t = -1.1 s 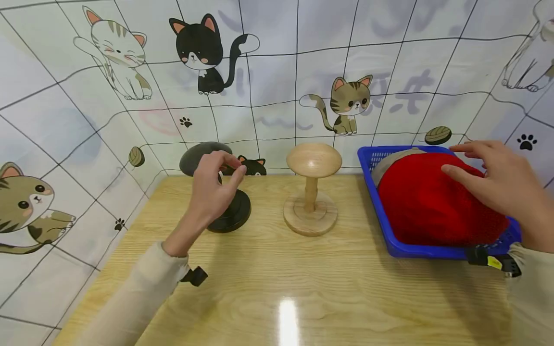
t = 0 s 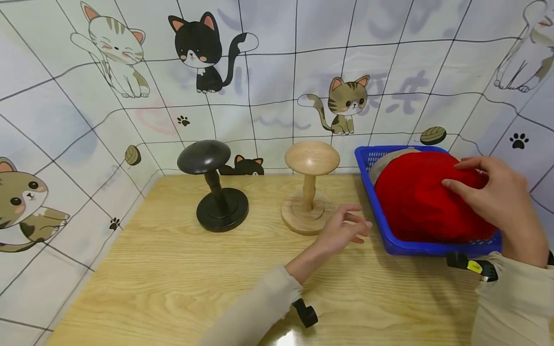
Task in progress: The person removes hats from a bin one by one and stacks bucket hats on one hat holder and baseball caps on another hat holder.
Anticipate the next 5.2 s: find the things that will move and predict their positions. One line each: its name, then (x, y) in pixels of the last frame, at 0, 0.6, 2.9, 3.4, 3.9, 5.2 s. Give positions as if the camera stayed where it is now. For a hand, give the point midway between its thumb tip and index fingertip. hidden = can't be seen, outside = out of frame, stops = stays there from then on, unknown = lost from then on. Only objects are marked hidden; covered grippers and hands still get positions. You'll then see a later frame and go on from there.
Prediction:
left hand: (371, 217) (382, 215) (385, 220) (385, 218) (377, 201) (368, 196)

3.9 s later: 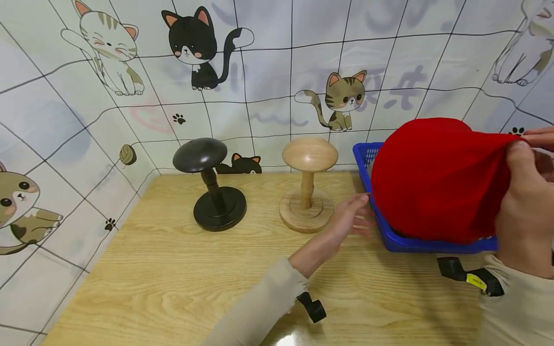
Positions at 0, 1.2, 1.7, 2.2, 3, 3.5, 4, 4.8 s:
bright red bucket hat: hidden (432, 200) (431, 201) (433, 191) (399, 185) (359, 172) (336, 155) (329, 153)
left hand: (376, 198) (366, 193) (366, 191) (364, 184) (333, 179) (295, 170) (280, 156) (273, 154)

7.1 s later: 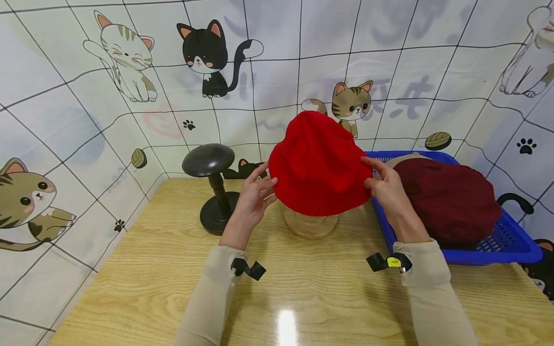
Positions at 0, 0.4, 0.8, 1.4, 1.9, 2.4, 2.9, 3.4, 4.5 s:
bright red bucket hat: (319, 165) (316, 168) (315, 174) (315, 176) (316, 178) (315, 179) (314, 184) stops
left hand: (276, 169) (274, 172) (274, 174) (275, 176) (275, 177) (274, 178) (276, 184) stops
right hand: (368, 168) (363, 172) (360, 182) (358, 185) (358, 187) (356, 188) (356, 192) stops

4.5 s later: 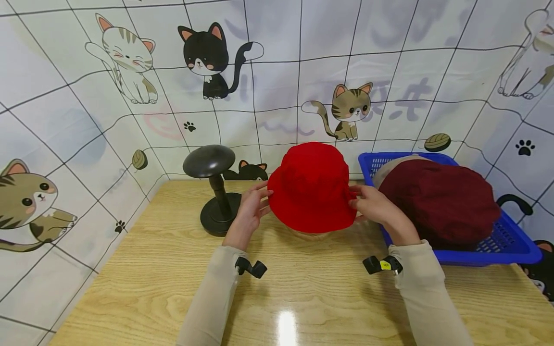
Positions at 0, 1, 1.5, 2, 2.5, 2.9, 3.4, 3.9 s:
left hand: (274, 186) (290, 181) (340, 205) (383, 225) (391, 224) stops
right hand: (352, 195) (373, 170) (403, 171) (439, 168) (463, 177) (466, 174) (468, 172) (482, 163)

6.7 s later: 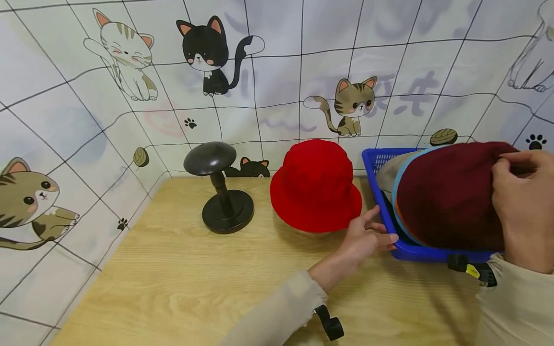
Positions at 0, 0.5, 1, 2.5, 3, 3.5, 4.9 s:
maroon bucket hat: hidden (462, 187) (459, 192) (456, 212) (459, 205) (437, 185) (336, 152)
left hand: (393, 222) (393, 221) (392, 216) (390, 216) (388, 209) (365, 189) (283, 166)

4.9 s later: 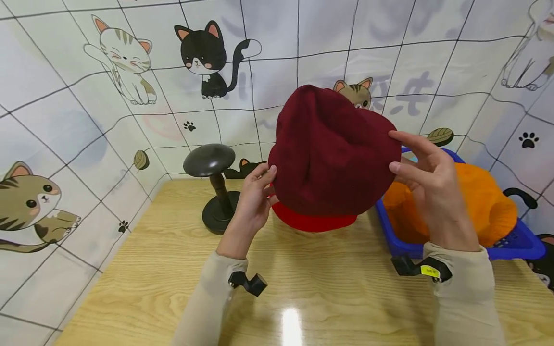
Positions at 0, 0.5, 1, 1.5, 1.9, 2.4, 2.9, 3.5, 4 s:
maroon bucket hat: (332, 153) (323, 154) (320, 159) (317, 164) (316, 169) (314, 173) (314, 177) stops
left hand: (280, 167) (274, 166) (275, 169) (275, 170) (275, 172) (274, 175) (276, 178) (277, 182) (277, 184)
right hand: (396, 147) (376, 149) (370, 152) (368, 162) (364, 169) (359, 177) (355, 182) (356, 186) (356, 188)

